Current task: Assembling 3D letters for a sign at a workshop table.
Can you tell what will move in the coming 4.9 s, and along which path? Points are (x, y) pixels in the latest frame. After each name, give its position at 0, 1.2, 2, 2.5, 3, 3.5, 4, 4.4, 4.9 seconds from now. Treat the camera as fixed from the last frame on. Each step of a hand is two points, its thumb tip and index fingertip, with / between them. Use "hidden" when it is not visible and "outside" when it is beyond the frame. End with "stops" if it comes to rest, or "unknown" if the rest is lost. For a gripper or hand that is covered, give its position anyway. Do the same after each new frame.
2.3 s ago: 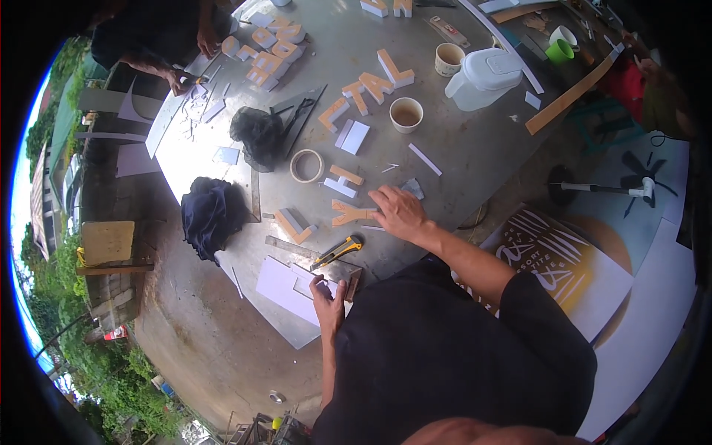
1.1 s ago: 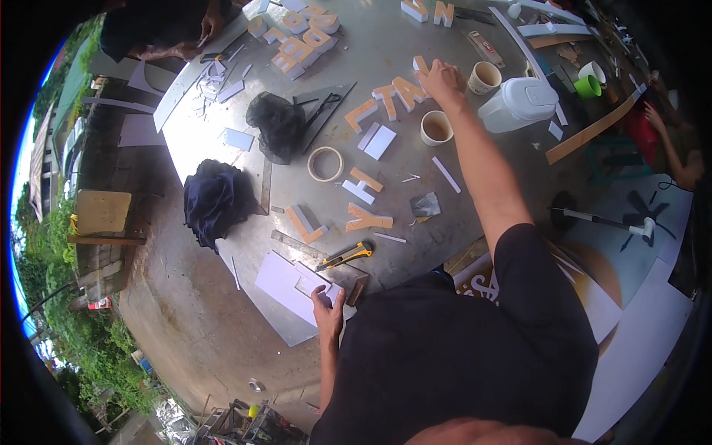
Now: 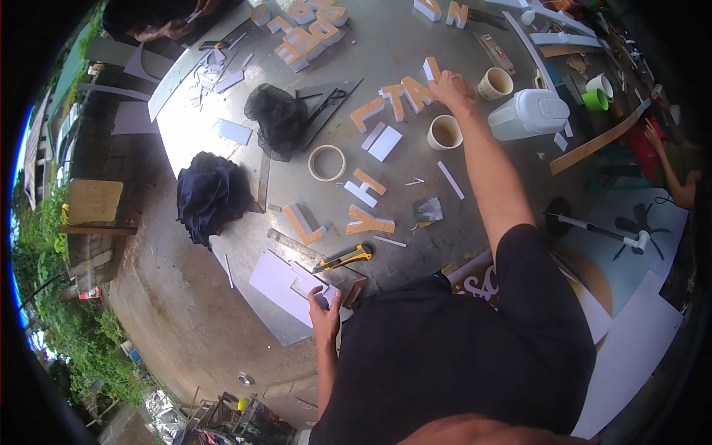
small flat white L cutout: hidden hidden (299, 260) (330, 202) (336, 194) (315, 242) (324, 253) (319, 255) (308, 275)
left hand: (338, 292)/(323, 289) (333, 286)/(318, 286) (248, 273)/(287, 240) (282, 249)/(276, 224) (288, 296)/(269, 304) (326, 253)/(327, 245) (340, 262)/(339, 245) (326, 264)/(330, 250) (312, 281)/(317, 271)
right hand: (436, 81)/(444, 80) (321, 235)/(319, 225) (317, 236)/(319, 230) (344, 207)/(340, 214) (350, 202)/(346, 207) (331, 247)/(326, 250) (341, 253)/(339, 260) (341, 261)/(342, 269) (354, 252)/(357, 255)

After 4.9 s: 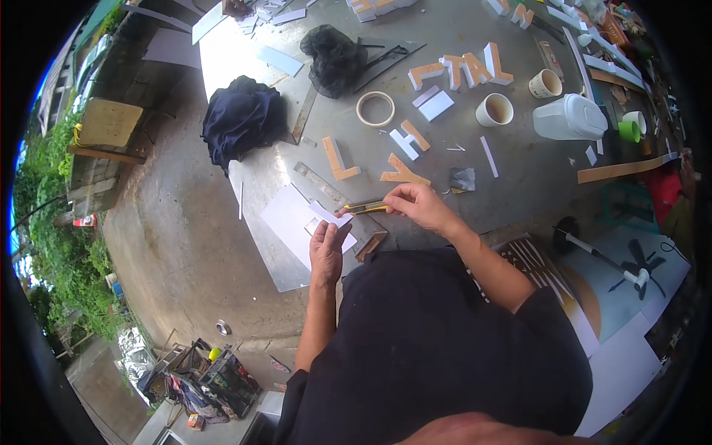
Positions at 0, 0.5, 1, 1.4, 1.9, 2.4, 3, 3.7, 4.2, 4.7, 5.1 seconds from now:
3D letter L, tan face with white sides: (424, 75) (424, 75) (454, 74) (436, 67) (422, 75) stops
small flat white L cutout: (329, 216) (334, 215) (326, 225) (331, 212) (329, 226) (321, 226) (329, 243) (324, 261) (297, 263) (298, 238) (294, 244)
left hand: (332, 223)/(340, 214) (336, 222)/(342, 213) (330, 229)/(335, 221) (333, 219)/(339, 210) (332, 231)/(336, 224) (315, 230)/(326, 224) (326, 249)/(336, 247) (322, 265)/(333, 263) (302, 277)/(303, 274) (304, 251)/(294, 241) (306, 254)/(292, 247)
right hand: (386, 198)/(386, 204) (411, 108)/(427, 107) (443, 89)/(452, 98) (423, 80)/(434, 87) (407, 89)/(420, 91) (435, 177)/(444, 170) (423, 233)/(422, 231) (419, 243)/(421, 238) (378, 295)/(383, 291) (437, 315)/(443, 314) (419, 304)/(419, 304)

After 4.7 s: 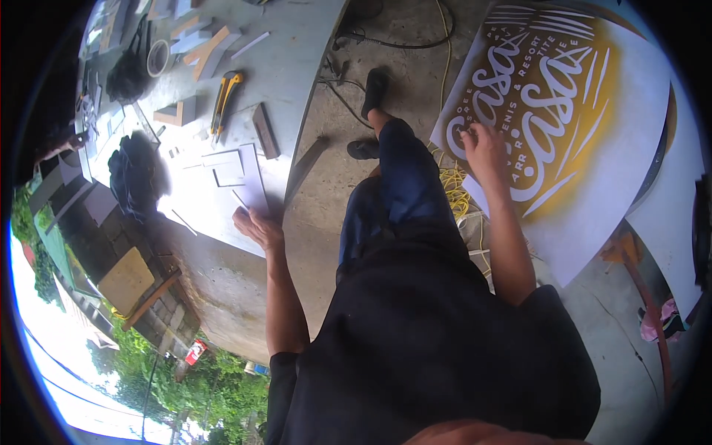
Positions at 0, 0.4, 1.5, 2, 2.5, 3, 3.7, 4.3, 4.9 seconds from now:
small flat white L cutout: (241, 201) (246, 209) (254, 197) (202, 188) (213, 206) (223, 206) (184, 196) (188, 189) (190, 187)
left hand: (252, 206)/(246, 206) (262, 206)/(252, 213) (267, 197)/(262, 201) (208, 194)/(224, 192) (222, 206)/(226, 211) (229, 191)/(233, 195) (191, 194)/(189, 199) (195, 191)/(192, 194) (197, 187)/(188, 189)
right hand: (463, 136)/(470, 131) (445, 147)/(448, 148) (433, 71)/(439, 73) (435, 72)/(442, 72) (313, 83)/(317, 81) outside (133, 361)/(120, 361) unknown

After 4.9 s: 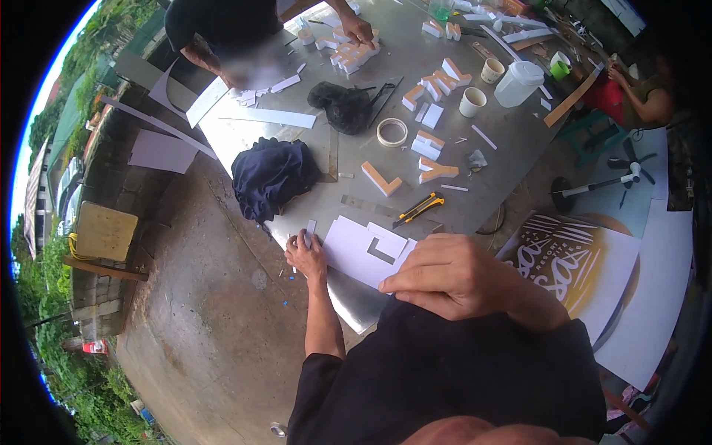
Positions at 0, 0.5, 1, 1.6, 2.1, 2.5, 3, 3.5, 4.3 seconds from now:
white sheet with L-shaped hole: (365, 251) (365, 251) (365, 251) (365, 251) (365, 251) (365, 251) (364, 252) (366, 245) (331, 245)
left hand: (314, 237)/(303, 230) (319, 246)/(300, 241) (256, 441)/(230, 438) outside (230, 423)/(201, 397) (384, 280)/(360, 257) (388, 286)/(363, 263) (363, 267)/(351, 262) (337, 276)/(334, 239)
right hand: (407, 295)/(391, 287) (497, 344)/(499, 360) (422, 233)/(414, 209) (450, 248)/(448, 228) (435, 252)/(430, 236) (406, 258)/(398, 242) (400, 250)/(402, 231) (407, 241)/(404, 242) (392, 296)/(375, 275)

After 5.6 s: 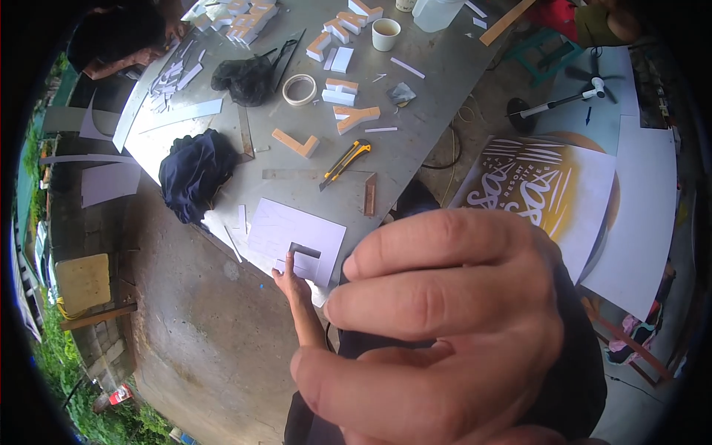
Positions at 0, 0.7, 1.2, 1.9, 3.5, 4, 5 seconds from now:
3D letter L, tan face with white sides: (365, 10) (365, 10) (363, 9) (350, 6) (331, 93) (330, 124) (309, 199)
flat white L with rounded corners: hidden hidden hidden outside outside (362, 7) (362, 11)
left hand: (290, 253)/(283, 253) (307, 261)/(285, 282) (325, 245)/(295, 264) (308, 72)/(270, 91) (321, 78)/(321, 97) (308, 112)/(316, 123) (284, 190)/(293, 185)
right hand: (356, 363)/(346, 389) (428, 24)/(431, 13) (365, 15)/(370, 7) (362, 9)/(371, 5) (370, 7)/outside (370, 10)/(368, 7) (311, 28)/(312, 27)

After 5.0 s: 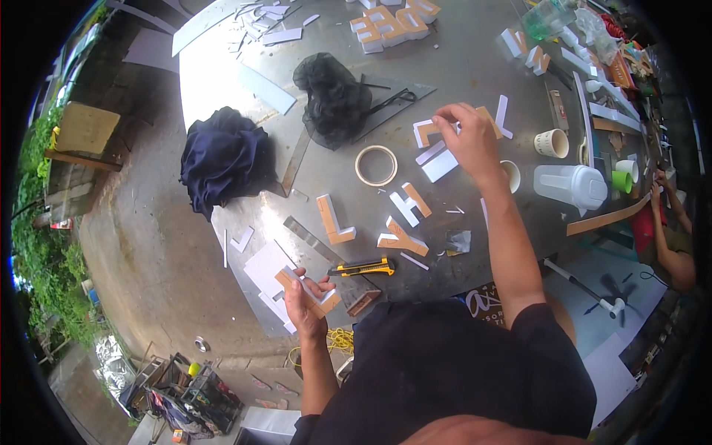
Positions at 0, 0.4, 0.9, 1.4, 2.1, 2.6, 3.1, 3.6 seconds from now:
3D letter L, tan face with white sides: (308, 297) (292, 285) (298, 277) (299, 273) (300, 161) (299, 159) (298, 159) (304, 153)
left hand: (292, 281)/(304, 268) (276, 272)/(287, 263) (283, 264)/(293, 257) (283, 259)/(293, 252) (289, 148)/(306, 144) (291, 148)/(304, 148) (291, 148)/(304, 149) (279, 146)/(307, 137)
right hand: (438, 117)/(440, 115) (373, 67)/(378, 67) (330, 89)/(330, 81) (330, 41)/(333, 39) outside outside outside outside

